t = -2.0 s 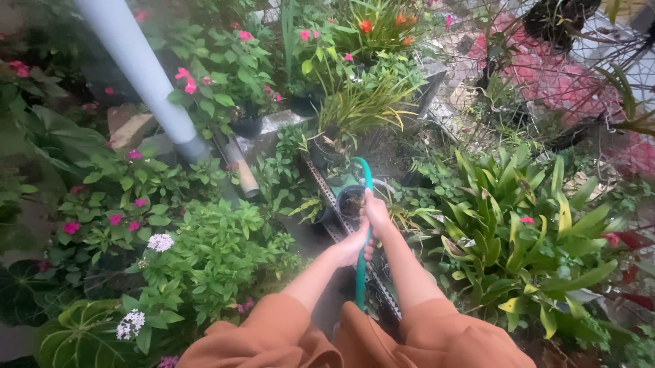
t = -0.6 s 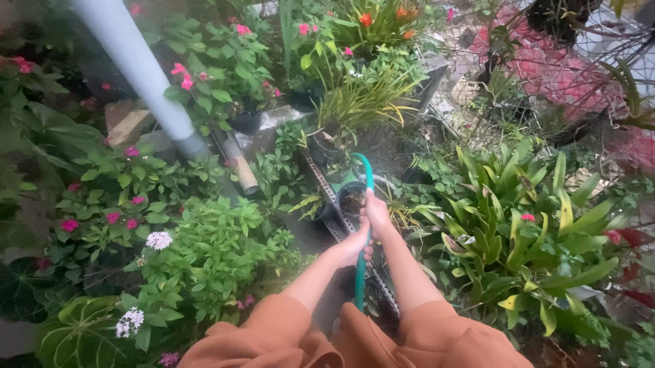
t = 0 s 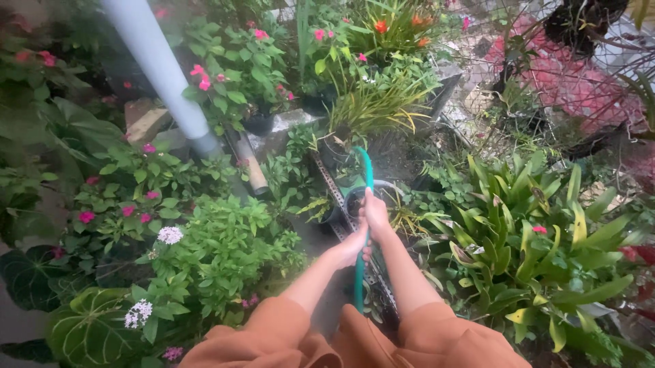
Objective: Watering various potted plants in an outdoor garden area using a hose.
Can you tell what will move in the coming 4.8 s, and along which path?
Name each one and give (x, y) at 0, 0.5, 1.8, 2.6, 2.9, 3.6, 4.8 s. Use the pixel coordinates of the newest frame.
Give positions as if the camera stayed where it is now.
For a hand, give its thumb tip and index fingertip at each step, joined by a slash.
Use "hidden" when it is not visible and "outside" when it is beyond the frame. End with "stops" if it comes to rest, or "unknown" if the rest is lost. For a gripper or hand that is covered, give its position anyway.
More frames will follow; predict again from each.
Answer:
green garden hose: (368, 181) (364, 165) (372, 168) (361, 165) (356, 159) (356, 144) (365, 148)
left hand: (364, 217)/(370, 243) (360, 200)/(365, 228) (369, 203)/(372, 230) (360, 201)/(366, 228) (356, 195)/(364, 221) (354, 178)/(363, 204) (366, 184)/(372, 208)
right hand: (368, 189)/(362, 203) (363, 171)/(358, 187) (371, 176)/(365, 190) (361, 173)/(356, 188) (357, 167)/(353, 181) (355, 152)/(351, 168) (365, 156)/(362, 171)

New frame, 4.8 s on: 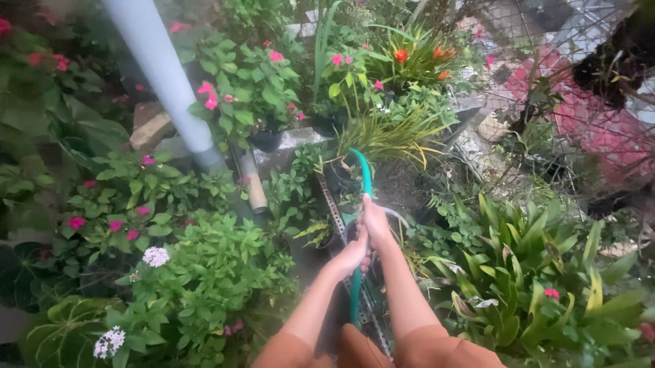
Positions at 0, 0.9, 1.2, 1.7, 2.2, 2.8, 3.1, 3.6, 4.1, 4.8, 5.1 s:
green garden hose: (367, 187) (361, 160) (365, 156) (379, 157) stops
left hand: (364, 226)/(368, 252) (352, 194)/(352, 217) (357, 189)/(358, 212) (376, 187)/(379, 207) (377, 186)/(379, 212) (376, 182)/(380, 204) (375, 185)/(376, 210) (375, 184)/(380, 202) (374, 182)/(378, 202) (375, 183)/(377, 205) (375, 184)/(377, 209)
right hand: (366, 195)/(361, 210) (359, 166)/(352, 180) (363, 162)/(356, 176) (378, 163)/(372, 176) stops

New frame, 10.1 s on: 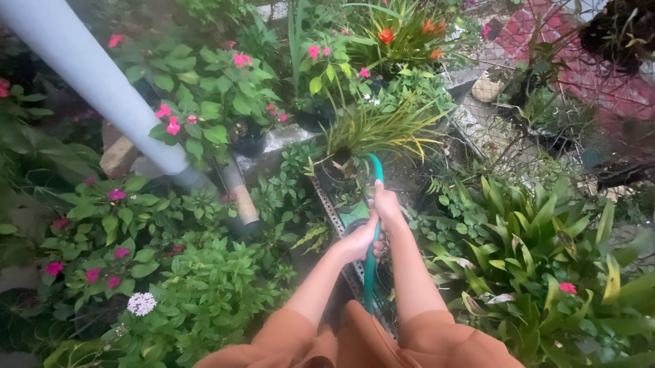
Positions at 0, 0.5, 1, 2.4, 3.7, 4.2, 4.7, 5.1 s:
green garden hose: (379, 177) (375, 178) (358, 174) (248, 147) (259, 149) (254, 146) (253, 142) (249, 141)
left hand: (375, 208)/(380, 237) (374, 208)/(380, 237) (358, 211)/(369, 233) (259, 186)/(276, 206) (268, 182)/(285, 205) (265, 181)/(282, 203) (264, 177)/(281, 199) (264, 173)/(281, 195)
right hand: (378, 181)/(371, 198) (374, 183)/(369, 202) (358, 180)/(354, 198) (251, 153)/(254, 173) (263, 155)/(265, 172) (258, 151)/(259, 168) (256, 148)/(258, 165) (254, 146)/(257, 162)

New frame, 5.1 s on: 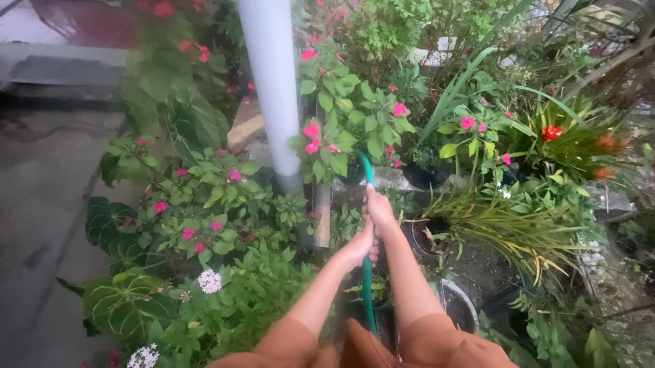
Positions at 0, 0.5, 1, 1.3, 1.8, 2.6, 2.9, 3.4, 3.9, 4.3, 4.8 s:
green garden hose: (369, 179) (376, 176) (379, 177) (379, 179) (385, 180) (388, 188) (385, 193) (366, 194) (375, 193) (376, 188) (383, 188)
left hand: (370, 215)/(375, 244) (373, 212)/(378, 239) (376, 212)/(381, 239) (380, 214)/(387, 235) (383, 215)/(387, 242) (383, 224)/(387, 253) (379, 229)/(383, 258) (366, 232)/(369, 261) (369, 231)/(373, 257) (373, 228)/(376, 256) (384, 227)/(389, 255)
right hand: (370, 184)/(365, 200) (375, 182)/(369, 197) (379, 182)/(372, 198) (379, 184)/(373, 200) (384, 186)/(376, 202) (387, 195)/(379, 210) (383, 199)/(376, 214) (367, 199)/(363, 217) (373, 198)/(366, 215) (376, 195)/(370, 211) (384, 194)/(378, 211)

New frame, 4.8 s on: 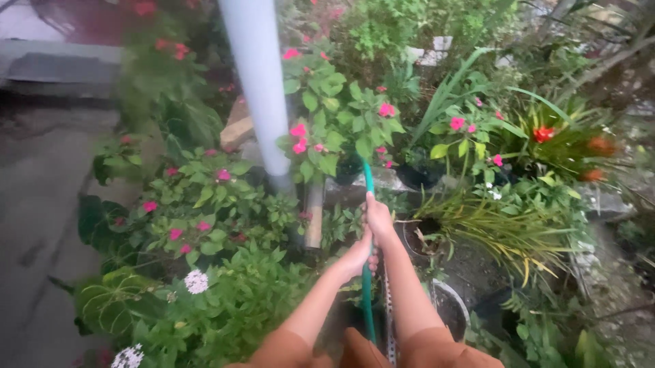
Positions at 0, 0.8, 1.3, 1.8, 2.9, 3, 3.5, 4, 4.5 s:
green garden hose: (369, 186) (417, 174) (426, 159) (434, 159) (440, 164) stops
left hand: (369, 225)/(373, 254) (398, 207)/(402, 235) (408, 189)/(420, 212) (419, 190)/(418, 213) (425, 192)/(424, 214) (425, 193)/(424, 215) (427, 198)/(425, 220) stops
right hand: (370, 193)/(365, 209) (413, 182)/(401, 196) (422, 166)/(410, 179) (429, 165)/(418, 177) (435, 170)/(424, 182) stops

